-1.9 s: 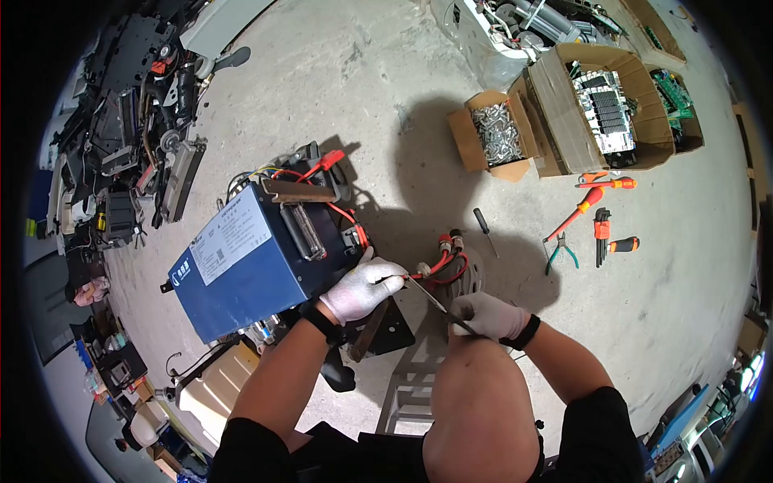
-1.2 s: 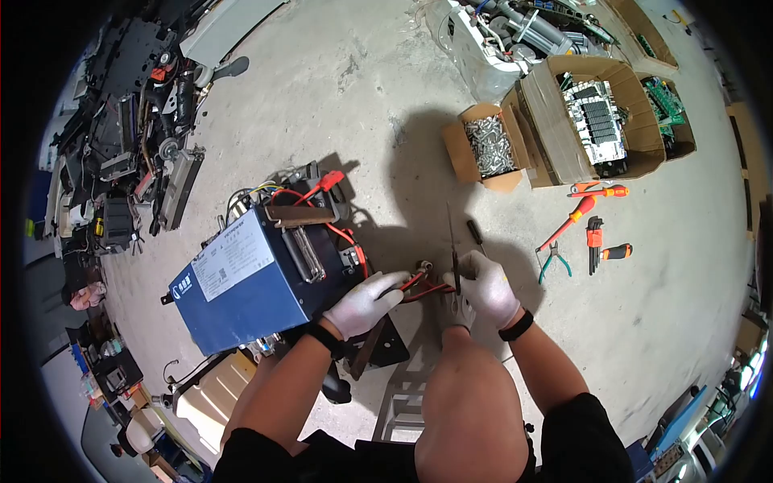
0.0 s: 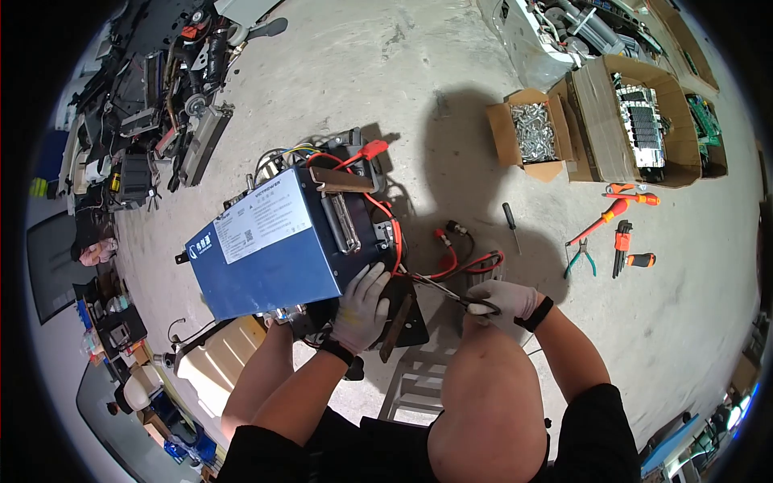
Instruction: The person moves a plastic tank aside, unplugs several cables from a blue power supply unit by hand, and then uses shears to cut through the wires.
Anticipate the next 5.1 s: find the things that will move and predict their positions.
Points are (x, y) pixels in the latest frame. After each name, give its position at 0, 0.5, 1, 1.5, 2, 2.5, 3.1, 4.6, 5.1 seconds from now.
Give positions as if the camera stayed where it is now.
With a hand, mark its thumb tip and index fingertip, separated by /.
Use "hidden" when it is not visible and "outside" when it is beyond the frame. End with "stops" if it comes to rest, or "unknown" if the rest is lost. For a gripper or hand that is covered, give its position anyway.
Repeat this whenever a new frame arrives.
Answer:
black-handled metal shears: (459, 298) (454, 293) (458, 295) (456, 292) (451, 289) (411, 289) (458, 292) stops
red and black cable bundle: (452, 269) (452, 269) (452, 269) (452, 269) (452, 269) (452, 269) (452, 269) (477, 252) (476, 252)
right hand: (466, 311)/(480, 316) (462, 298)/(472, 314) (471, 291)/(477, 315) (465, 300)/(469, 312) (460, 306)/(474, 291) (430, 311)/(435, 298) (473, 309)/(480, 290) (471, 308)/(487, 286) (462, 306)/(462, 310)

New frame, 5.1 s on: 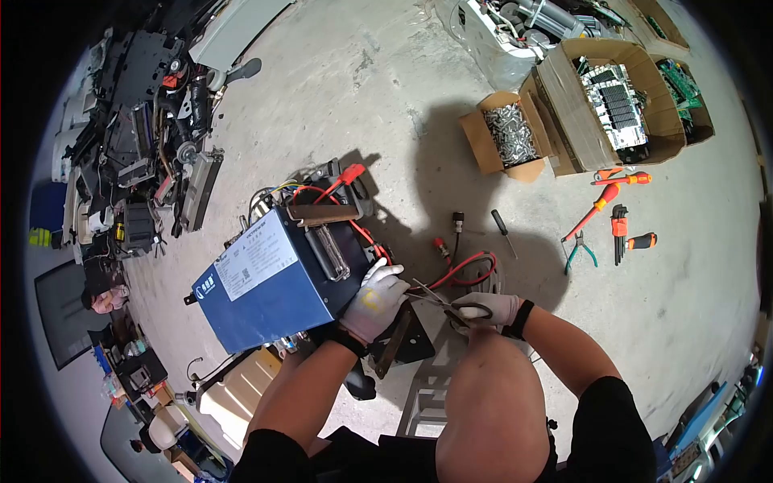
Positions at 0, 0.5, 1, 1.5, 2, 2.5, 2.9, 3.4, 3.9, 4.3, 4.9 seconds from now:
black-handled metal shears: (449, 307) (438, 306) (428, 295) (425, 291) (417, 295) (437, 296) (424, 302) (427, 264) (422, 289) (449, 297) (439, 305)
red and black cable bundle: (454, 268) (446, 266) (431, 258) (426, 255) (436, 245) (444, 258) (434, 254) (448, 247) (427, 253) (444, 257) (446, 268)
left hand: (403, 297)/(407, 287) (397, 302)/(400, 289) (393, 311)/(392, 297) (393, 310)/(392, 298) (392, 312)/(393, 298) (392, 287)/(389, 275) (392, 287)/(386, 277) (394, 297)/(392, 280) (386, 304)/(381, 280) (400, 294)/(387, 274) (396, 284)/(399, 282)
right hand: (457, 319)/(461, 322) (449, 323)/(460, 322) (434, 312)/(448, 314) (424, 303)/(444, 295) (419, 314)/(438, 311) (449, 319)/(464, 303) (427, 323)/(438, 321) (423, 286)/(432, 288) (423, 309)/(435, 310) (452, 315)/(470, 309) (445, 323)/(456, 326)

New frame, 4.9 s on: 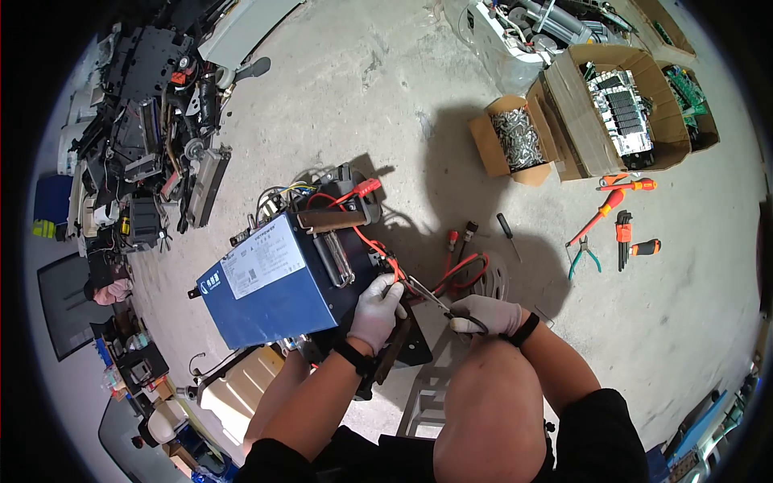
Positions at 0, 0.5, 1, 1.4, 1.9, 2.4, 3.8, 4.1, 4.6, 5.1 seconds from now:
black-handled metal shears: (443, 307) (441, 309) (432, 307) (433, 256) (429, 303) (430, 303) (429, 260) (492, 231) (530, 235) (517, 233)
red and black cable bundle: (451, 270) (454, 268) (451, 263) (431, 297) (448, 288) (447, 285) (430, 302) (430, 283) stops
blue power supply unit: (281, 278) (283, 276) (280, 275) (278, 276) (285, 294) stops
left hand: (401, 285)/(404, 283) (400, 281)/(407, 284) (397, 278)/(405, 283) (408, 288)/(411, 292) (404, 300)/(397, 278) (400, 296)/(399, 277) (409, 314)/(404, 287) (381, 334)/(400, 319) (374, 334)/(386, 327) (375, 339)/(381, 333)
right hand: (448, 325)/(459, 328) (442, 324)/(458, 336) (429, 329)/(442, 313) (421, 290)/(441, 284) (435, 309)/(455, 331) (438, 308)/(455, 333) (424, 280)/(442, 281) (491, 258)/(506, 241) (521, 266)/(537, 242) (466, 244)/(465, 236)

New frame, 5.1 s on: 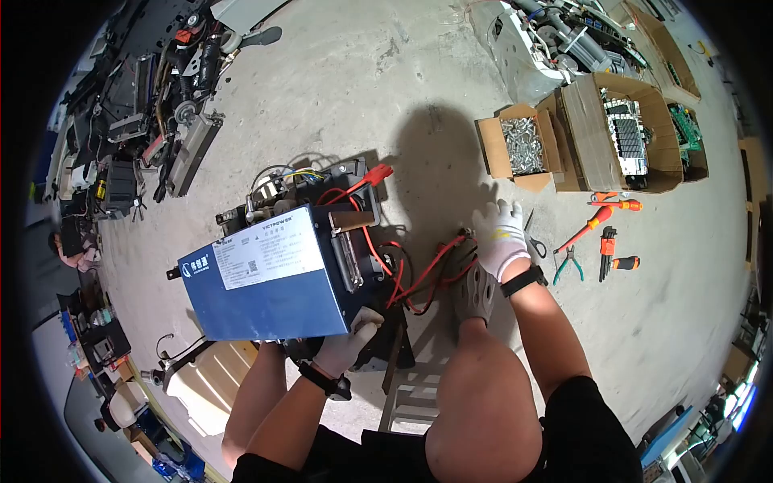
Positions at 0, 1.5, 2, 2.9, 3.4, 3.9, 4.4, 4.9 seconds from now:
red and black cable bundle: (432, 273) (419, 256) (428, 250) (435, 261) (443, 246) (433, 256) (445, 257) (439, 261)
right hand: (473, 239)/(473, 230) (409, 265)/(413, 252) (436, 256)/(441, 251) (461, 288)/(460, 282) (504, 251)/(516, 231) (477, 247)/(482, 246) (517, 259)/(519, 253) (481, 217)/(474, 203)

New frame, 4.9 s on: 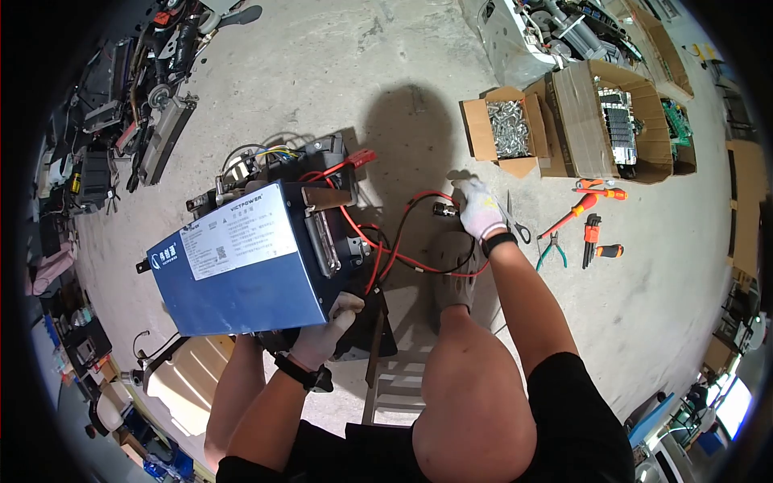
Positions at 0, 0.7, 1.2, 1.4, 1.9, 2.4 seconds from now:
red and black cable bundle: (425, 246) (429, 246) (436, 247) (436, 247) (438, 238) (430, 236)
left hand: (350, 315)/(359, 307) (350, 315)/(359, 308) (350, 314)/(360, 309) (350, 314)/(361, 309) (365, 315)/(372, 294) (385, 293)/(384, 274)
right hand: (464, 200)/(457, 186) (463, 217)/(461, 211) (498, 203)/(510, 192) (430, 265)/(427, 213) (490, 242)/(490, 229) (450, 173)/(460, 149)

